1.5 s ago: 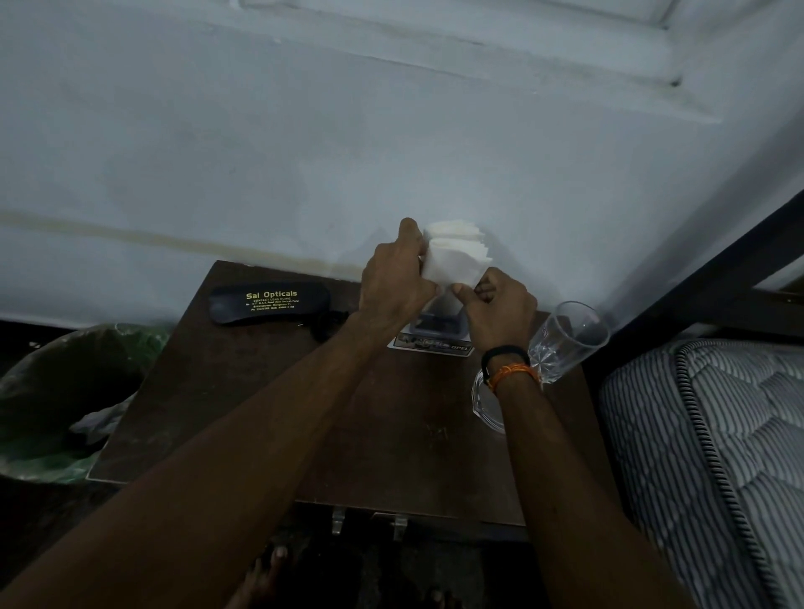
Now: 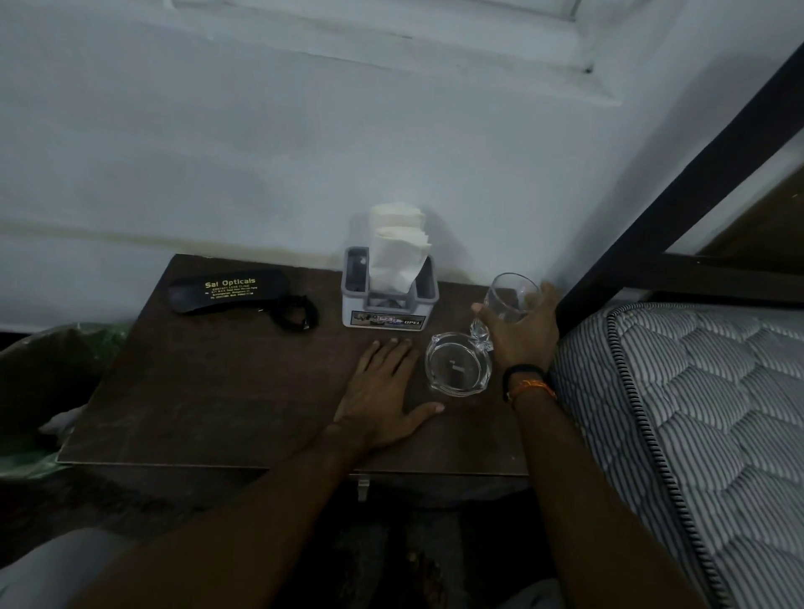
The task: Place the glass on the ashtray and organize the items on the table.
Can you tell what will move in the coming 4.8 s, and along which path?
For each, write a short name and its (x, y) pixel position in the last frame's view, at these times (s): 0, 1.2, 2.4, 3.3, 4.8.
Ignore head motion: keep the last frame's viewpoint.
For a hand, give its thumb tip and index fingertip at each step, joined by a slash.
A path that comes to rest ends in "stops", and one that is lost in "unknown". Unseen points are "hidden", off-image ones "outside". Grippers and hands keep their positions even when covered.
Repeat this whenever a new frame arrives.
clear drinking glass: (504, 308) (468, 340) (487, 297) (493, 284) (493, 284)
clear glass ashtray: (457, 364) (457, 364) (472, 321) (479, 313) (479, 313)
left hand: (441, 401)/(415, 344) (436, 396)/(417, 341) (427, 394)/(417, 343) (420, 396)/(411, 357) (232, 316)/(228, 275)
right hand: (472, 305)/(537, 284) (440, 344)/(490, 310) (448, 329)/(490, 298) (463, 329)/(484, 314) (289, 326)/(304, 302)

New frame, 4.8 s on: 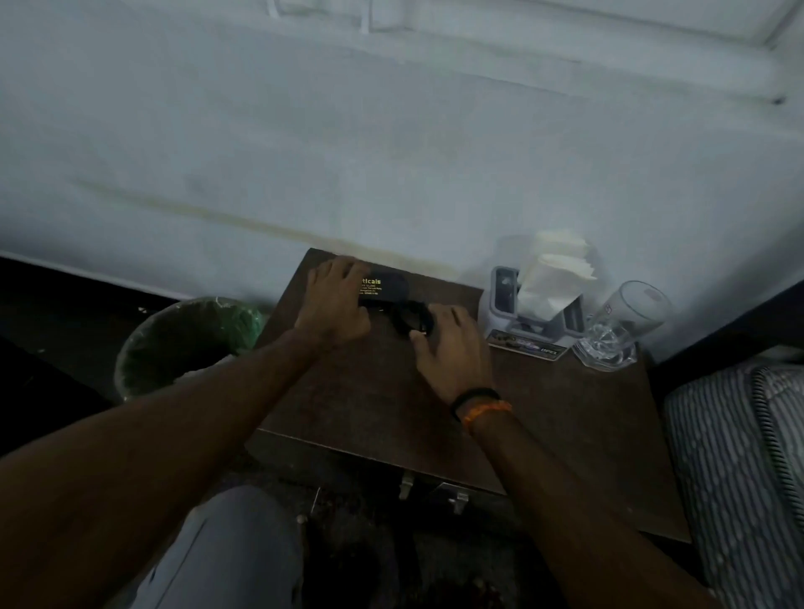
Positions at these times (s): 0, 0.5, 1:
coiled black cable: (412, 319) (419, 316) (434, 306)
left hand: (364, 313)/(363, 274) (351, 297)/(357, 266) (340, 297)/(352, 266)
right hand: (416, 331)/(429, 310) (422, 324)/(431, 302) (444, 315)/(445, 292)

